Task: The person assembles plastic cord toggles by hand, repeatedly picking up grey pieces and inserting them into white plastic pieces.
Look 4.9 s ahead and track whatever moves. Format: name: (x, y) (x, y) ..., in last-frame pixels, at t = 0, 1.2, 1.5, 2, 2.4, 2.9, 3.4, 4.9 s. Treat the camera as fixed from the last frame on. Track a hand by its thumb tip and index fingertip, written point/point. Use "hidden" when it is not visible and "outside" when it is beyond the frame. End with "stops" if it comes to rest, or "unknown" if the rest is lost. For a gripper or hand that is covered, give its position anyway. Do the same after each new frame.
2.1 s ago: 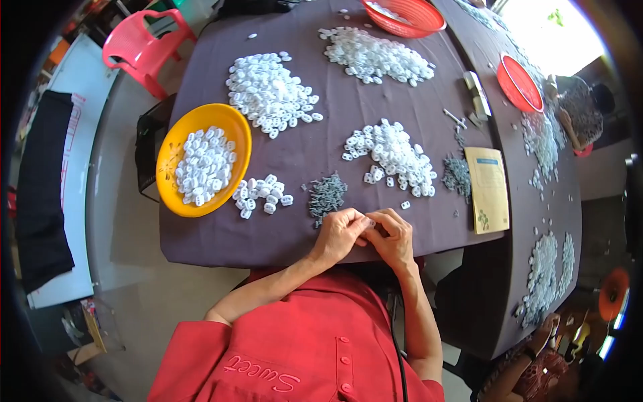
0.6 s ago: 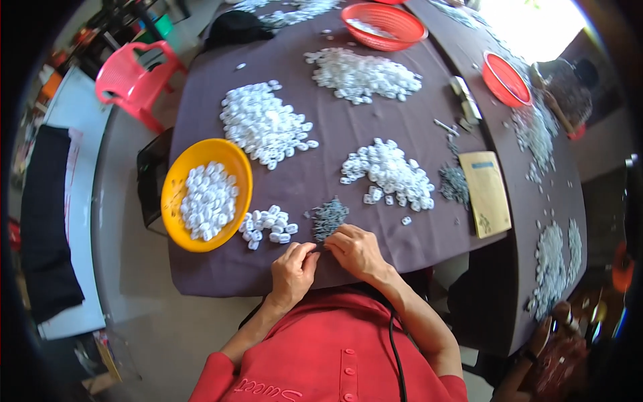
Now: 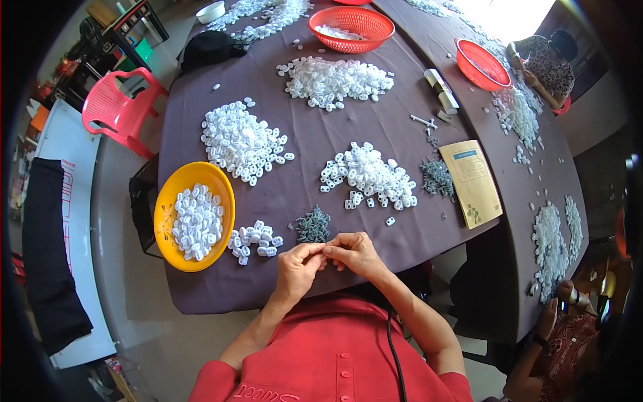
small grey piece: (325, 248) hidden hidden (370, 238) (364, 242) (361, 243) (360, 245) (359, 239)
white toggle insert: hidden hidden (365, 191) (363, 227) (357, 243) (358, 242) (358, 245) (354, 240)
left hand: (324, 254)/(325, 245) (365, 207)/(367, 207) (366, 208)/(369, 208) (363, 226)/(364, 224) (355, 242)/(357, 238) (357, 240)/(359, 239) (357, 242)/(358, 242) (353, 238)/(354, 236)
right hand: (325, 247)/(325, 252) (373, 242)/(376, 243) (372, 241)/(375, 242) (372, 242)/(375, 241) (367, 244)/(368, 241) (365, 246)/(367, 243) (364, 247)/(366, 245) (363, 205)/(356, 196)

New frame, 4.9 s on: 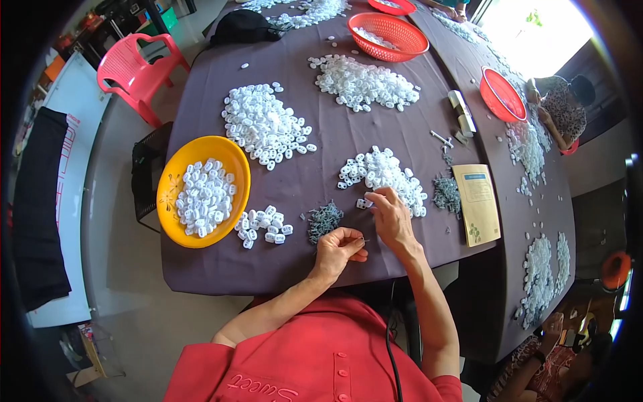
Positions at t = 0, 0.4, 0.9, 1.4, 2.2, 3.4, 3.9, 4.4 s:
white toggle shell: (369, 203) (379, 215) (381, 231) (379, 233) (375, 234) stops
right hand: (376, 208)/(371, 198) (381, 218)/(381, 213) (381, 232)/(381, 223) (379, 234)/(378, 227) (375, 235)/(375, 229) (376, 237)/(372, 231) (372, 244)/(375, 229) (373, 242)/(376, 225)

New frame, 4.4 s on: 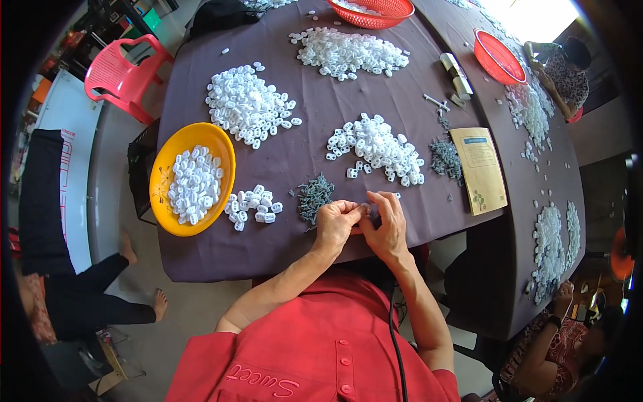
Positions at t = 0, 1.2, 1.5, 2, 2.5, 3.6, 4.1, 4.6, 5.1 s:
white toggle shell: (366, 208) (361, 209) (361, 211) (363, 213) (361, 212) (269, 214) stops
small grey piece: hidden hidden hidden hidden hidden hidden (317, 218) (341, 211) (364, 204)
white toggle insert: hidden hidden hidden hidden hidden hidden hidden (330, 155) (350, 196)
left hand: (364, 205)/(366, 209) (361, 206)/(364, 210) (359, 209)/(360, 213) (358, 208)/(361, 211) (357, 206)/(360, 211) (285, 226)/(284, 223) (303, 205)/(302, 202) (329, 159)/(326, 155) (346, 196)/(346, 189)
right hand: (368, 214)/(370, 196) (365, 214)/(366, 204) (363, 216)/(365, 207) (363, 216)/(364, 205) (362, 219)/(363, 203) (312, 236)/(307, 231) (322, 217)/(324, 213) (362, 209)/(365, 204) (367, 208)/(367, 207)

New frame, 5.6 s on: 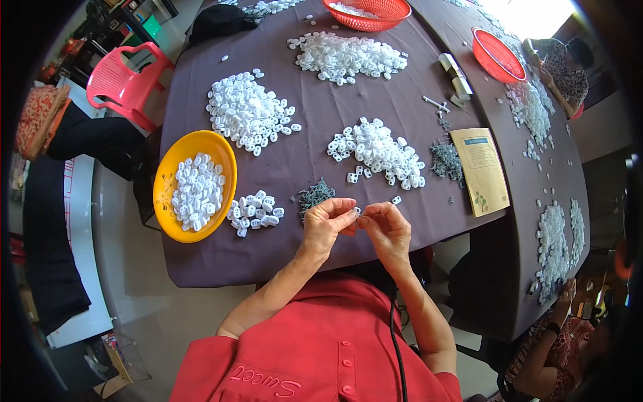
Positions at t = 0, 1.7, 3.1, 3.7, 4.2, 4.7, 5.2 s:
left hand: (354, 212)/(355, 203) (367, 211)/(368, 208) unknown
right hand: (364, 218)/(367, 212) (374, 215)/(374, 211) (380, 202)/(377, 195) (382, 206)/(380, 198) (375, 207)/(373, 197) stops

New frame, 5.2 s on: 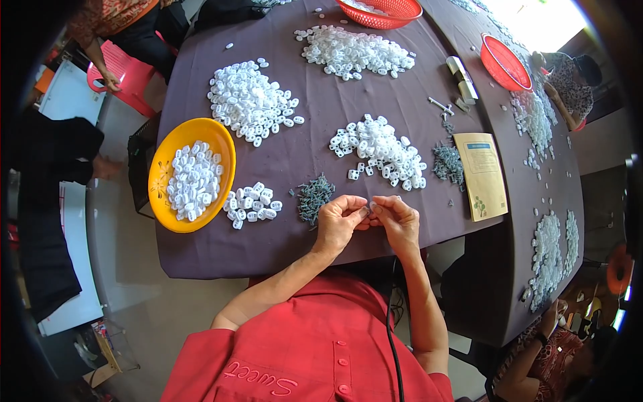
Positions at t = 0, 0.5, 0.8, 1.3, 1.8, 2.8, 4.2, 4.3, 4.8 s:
white toggle shell: (372, 206) (369, 204) (370, 202) (371, 206) (371, 209) (370, 215) (368, 213) (369, 213) (359, 217)
left hand: (366, 205)/(366, 203) (367, 204)/(367, 201) (365, 200)/(365, 197) (367, 201)/(370, 197) (365, 202)/(367, 201) (364, 209)/(364, 209) (362, 210)/(364, 210) (362, 208)/(364, 209) (352, 210)/(353, 210)
right hand: (375, 206)/(373, 200) (372, 207)/(371, 198) (371, 211)/(371, 193) (371, 215)/(370, 195) (365, 213)/(369, 198) (363, 219)/(368, 206) stops

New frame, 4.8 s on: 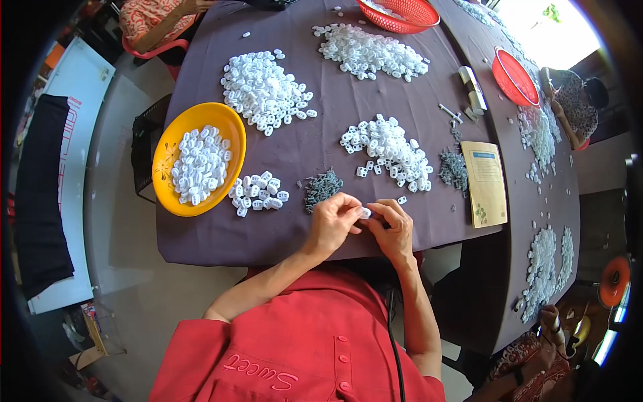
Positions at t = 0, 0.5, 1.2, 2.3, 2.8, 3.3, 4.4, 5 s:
white toggle shell: (365, 213) (282, 213) (276, 214) stops
small grey piece: hidden hidden hidden (331, 218) (345, 214) hidden (354, 209) (348, 212)
left hand: (358, 206)/(359, 206) (281, 209)/(282, 208) (266, 217)/(265, 219) (321, 224)/(320, 218) (341, 215)/(342, 218) (340, 203)/(334, 205) (350, 209)/(349, 209) (343, 213)/(341, 213)
right hand: (368, 218)/(371, 206) (344, 221)/(339, 217) (333, 222)/(330, 219) (342, 216)/(338, 211) (347, 219)/(347, 211) (365, 211)/(363, 206) (358, 212)/(358, 202) (351, 206)/(351, 200)

